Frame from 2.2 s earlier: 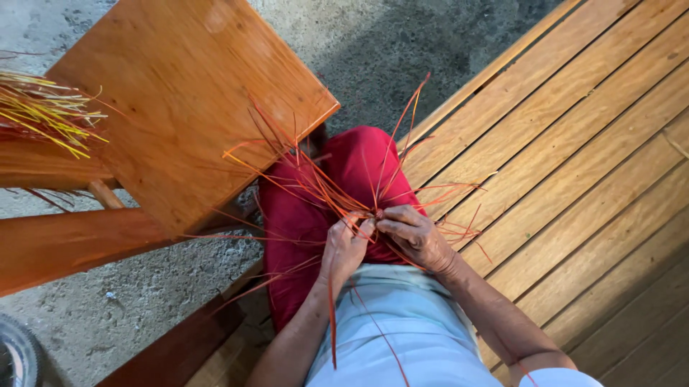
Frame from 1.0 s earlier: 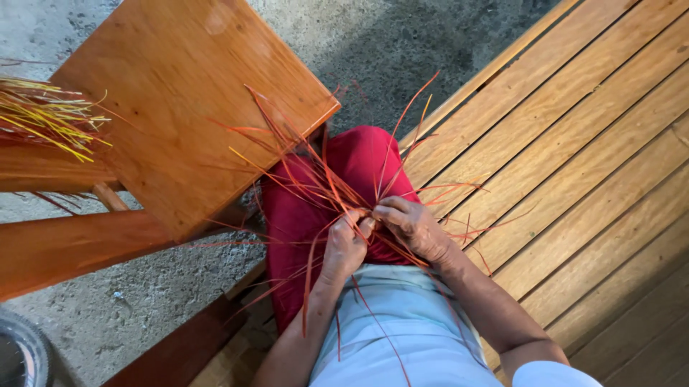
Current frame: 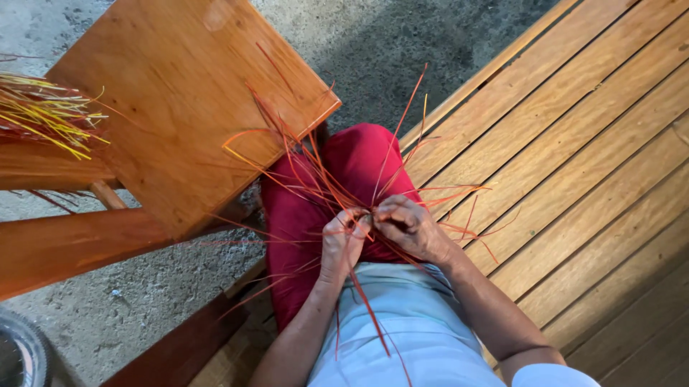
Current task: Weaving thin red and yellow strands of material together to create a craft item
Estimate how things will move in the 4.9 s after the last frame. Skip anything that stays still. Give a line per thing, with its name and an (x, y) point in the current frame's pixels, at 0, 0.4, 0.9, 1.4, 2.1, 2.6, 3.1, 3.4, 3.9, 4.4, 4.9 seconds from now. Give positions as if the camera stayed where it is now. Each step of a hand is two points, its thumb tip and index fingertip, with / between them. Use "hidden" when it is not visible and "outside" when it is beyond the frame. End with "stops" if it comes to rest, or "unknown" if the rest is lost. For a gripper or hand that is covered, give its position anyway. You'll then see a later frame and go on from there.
left hand: (370, 219)/(370, 214) (374, 220)/(369, 218) (370, 217)/(370, 227) (379, 231)/(372, 227) (375, 228)/(371, 222) (379, 226)/(376, 222) (376, 225)/(372, 219) (377, 229)/(373, 222) (378, 230)/(380, 225) (379, 227)/(374, 220) (375, 229)/(373, 226)
right hand: (377, 225)/(376, 218) (385, 241)/(370, 224) (417, 281)/(399, 268) (438, 273)/(425, 278) (399, 228)/(386, 220) (373, 224)/(377, 221) (383, 221)/(383, 225) (380, 222)/(379, 224) (388, 238)/(379, 232) (382, 225)/(373, 218) (378, 220)/(377, 218)

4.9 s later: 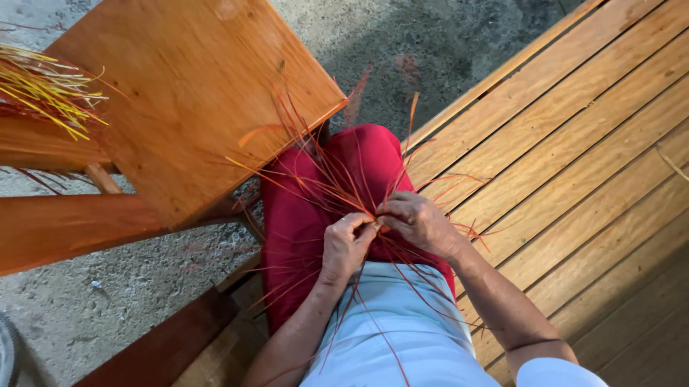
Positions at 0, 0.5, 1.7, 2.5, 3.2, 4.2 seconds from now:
woven piece with long red-orange strands: (380, 223) (381, 218) (378, 221) (384, 215) (377, 212) (386, 210)
left hand: (377, 228)/(376, 225) (379, 225)/(375, 223) (378, 226)/(374, 224) (389, 222)/(380, 219) (378, 216)/(375, 211) (384, 211)/(378, 212)
right hand: (382, 219)/(381, 216) (394, 238)/(382, 233) (383, 220)/(380, 218) (396, 233)/(386, 227) (388, 214)/(376, 205) (356, 271)/(356, 264)

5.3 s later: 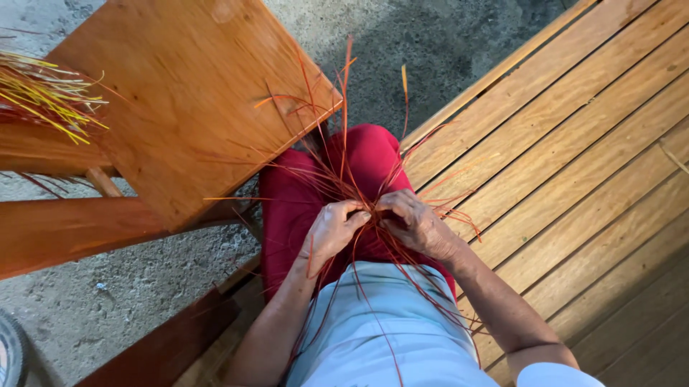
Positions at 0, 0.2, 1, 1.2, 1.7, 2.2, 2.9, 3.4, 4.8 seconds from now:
left hand: (368, 217)/(366, 210) (369, 219)/(368, 211) (372, 216)/(371, 215) (370, 218)/(370, 216) (372, 215)/(370, 207) (374, 221)/(371, 216) stops
right hand: (383, 222)/(377, 208) (379, 221)/(374, 210) (379, 216)/(378, 209) (382, 221)/(377, 214) (385, 229)/(377, 221) (384, 218)/(373, 210) (384, 214)/(369, 211) (381, 223)/(379, 223) (387, 217)/(371, 205)

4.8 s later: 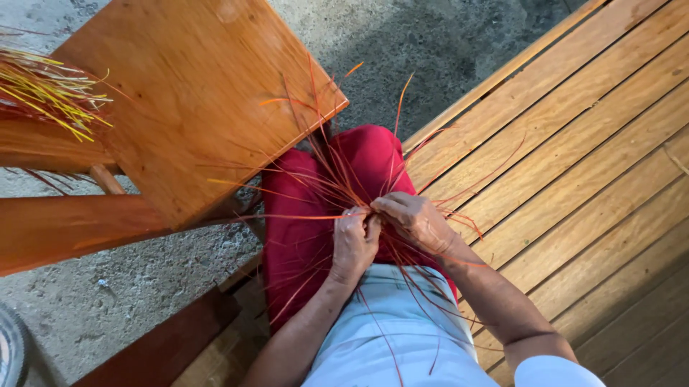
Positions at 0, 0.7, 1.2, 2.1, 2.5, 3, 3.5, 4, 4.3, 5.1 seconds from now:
left hand: (380, 219)/(374, 214) (374, 213)/(372, 210) (380, 216)/(373, 218) (387, 214)/(377, 207) (381, 214)/(374, 208) (375, 211)/(377, 208) (377, 209)/(373, 208) (366, 198)/(370, 218) (350, 184)/(366, 210) (375, 218)/(372, 211)
right hand: (389, 217)/(374, 206) (389, 231)/(383, 228) (392, 243)/(380, 236) (390, 222)/(381, 214) (386, 207)/(376, 200) (387, 211)/(376, 203) (395, 220)/(384, 216) (370, 256)/(365, 252) (372, 258)/(367, 256) (383, 259)/(370, 252)

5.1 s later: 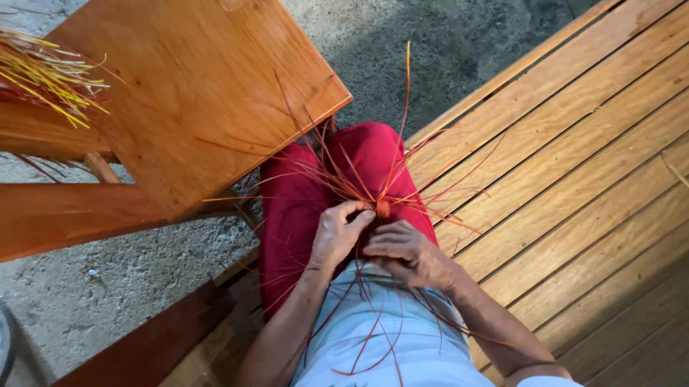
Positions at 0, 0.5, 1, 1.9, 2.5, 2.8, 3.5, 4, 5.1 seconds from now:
right hand: (381, 258)/(368, 252) (382, 216)/(374, 208) (380, 211)/(381, 215) (382, 218)/(385, 222) (379, 216)/(378, 215) (378, 212)/(377, 212) (382, 218)/(379, 218) (399, 231)/(381, 224) (380, 215)/(375, 209)

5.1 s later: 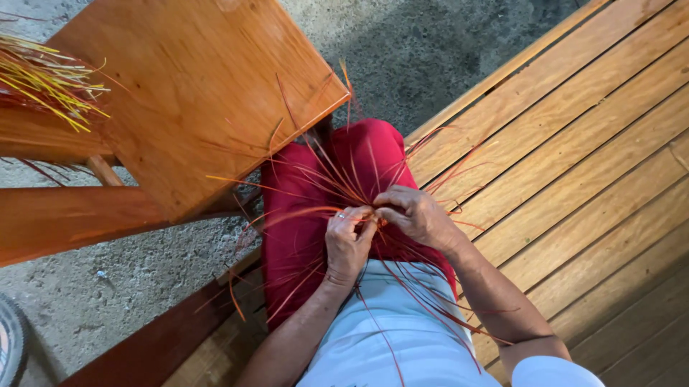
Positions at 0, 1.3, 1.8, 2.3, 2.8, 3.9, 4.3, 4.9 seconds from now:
woven piece with long red-orange strands: (375, 215) (375, 204) (364, 204) (363, 204) (376, 203) (381, 208) (380, 208) (371, 211)
left hand: (377, 219)/(375, 214) (377, 215)/(372, 207) (377, 212)/(371, 207) (379, 214)/(363, 201) (375, 211)/(368, 206) (374, 215)/(369, 211) stops
right hand: (380, 212)/(375, 207) (392, 234)/(384, 232) (384, 212)/(371, 200) (387, 215)/(370, 202) (386, 209)/(380, 206) (360, 291)/(359, 285) (503, 358)/(474, 363) (395, 224)/(374, 212)

